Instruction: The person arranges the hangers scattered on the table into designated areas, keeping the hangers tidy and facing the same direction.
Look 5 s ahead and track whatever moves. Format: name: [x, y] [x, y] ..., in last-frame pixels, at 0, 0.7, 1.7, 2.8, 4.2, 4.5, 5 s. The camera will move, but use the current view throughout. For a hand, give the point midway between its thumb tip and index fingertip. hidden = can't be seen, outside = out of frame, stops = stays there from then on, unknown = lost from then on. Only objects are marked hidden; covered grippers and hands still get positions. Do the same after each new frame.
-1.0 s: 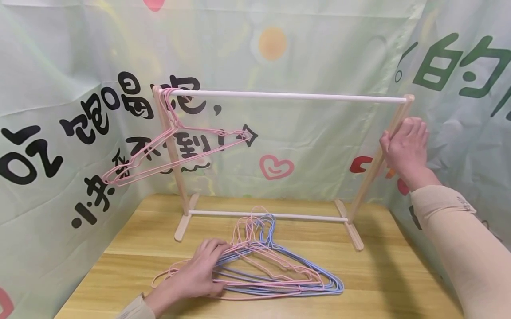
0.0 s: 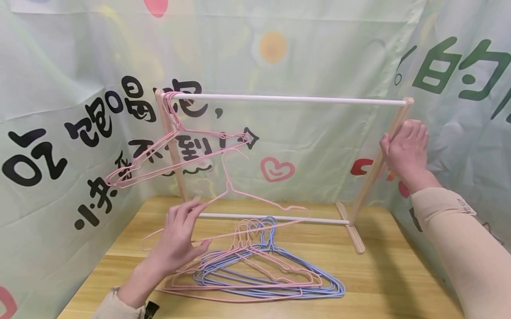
pink wire hanger: [228, 212] [200, 164] [182, 154] stops
left hand: [211, 224] [186, 174] [177, 159] [171, 160] [196, 193] [209, 210] [230, 236]

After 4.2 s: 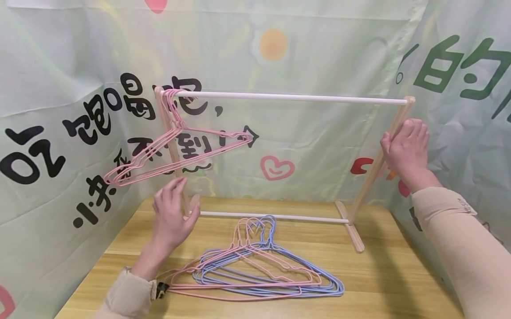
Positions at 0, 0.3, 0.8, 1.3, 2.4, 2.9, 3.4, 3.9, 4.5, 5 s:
pink wire hanger: [244, 269] [244, 269] [244, 269] [244, 269] [243, 269] [243, 270] [245, 264] [240, 251] [235, 228] [225, 207]
left hand: [196, 192] [209, 208] [230, 235] [240, 259] [240, 270] [241, 273] [239, 267] [234, 255] [226, 238] [216, 217]

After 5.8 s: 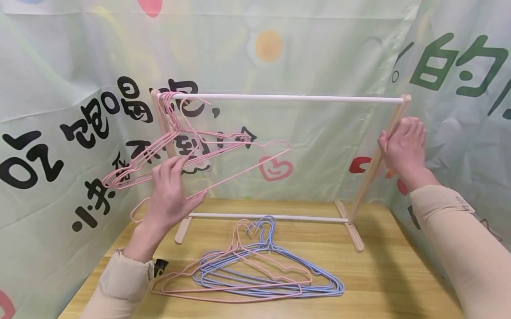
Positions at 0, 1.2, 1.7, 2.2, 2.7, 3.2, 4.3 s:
pink wire hanger: [207, 169] [183, 155] stops
left hand: [198, 175] [183, 153] [181, 158] [179, 157] [177, 155] [176, 158] [200, 205]

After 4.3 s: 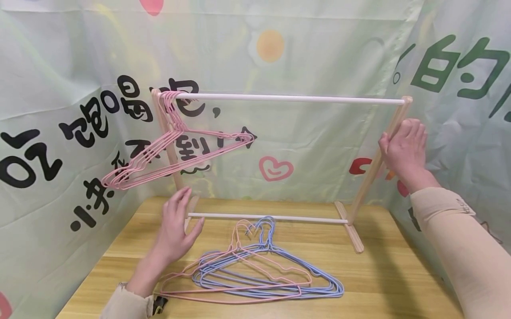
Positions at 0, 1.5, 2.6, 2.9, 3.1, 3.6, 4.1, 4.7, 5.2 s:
pink wire hanger: [236, 272] [236, 272] [235, 271] [235, 270] [235, 264] [232, 240] [224, 204] [211, 166] [201, 144]
left hand: [200, 205] [228, 275] [226, 274] [225, 273] [224, 268] [221, 248] [211, 214] [200, 174] [194, 153]

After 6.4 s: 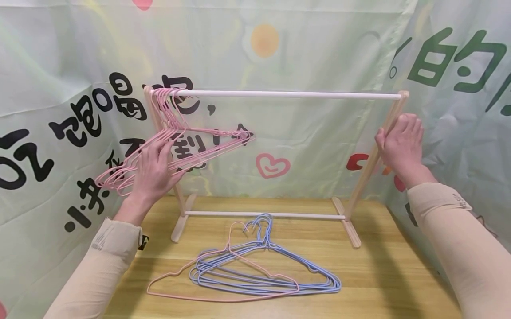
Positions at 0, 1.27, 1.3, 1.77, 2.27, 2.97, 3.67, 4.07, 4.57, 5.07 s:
pink wire hanger: [225, 276] [225, 276] [225, 276] [225, 276] [225, 276] [225, 276] [225, 277] [225, 277] [225, 270] [221, 255]
left hand: [180, 158] [178, 163] [179, 164] [195, 193] [219, 232] [217, 271] [213, 279] [213, 277] [212, 272] [207, 261]

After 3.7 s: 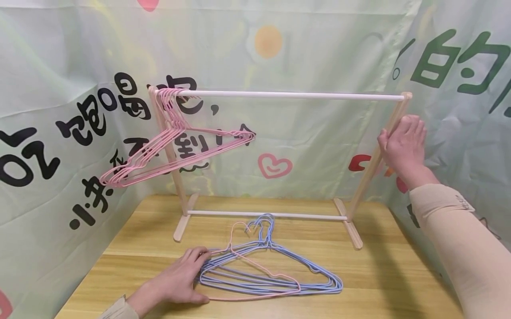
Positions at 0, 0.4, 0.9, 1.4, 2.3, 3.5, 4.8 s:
pink wire hanger: [227, 276] [227, 275] [227, 269] [223, 254] [207, 201] [191, 155] [186, 157]
left hand: [215, 278] [215, 276] [214, 271] [209, 259] [196, 211] [184, 156] [184, 159]

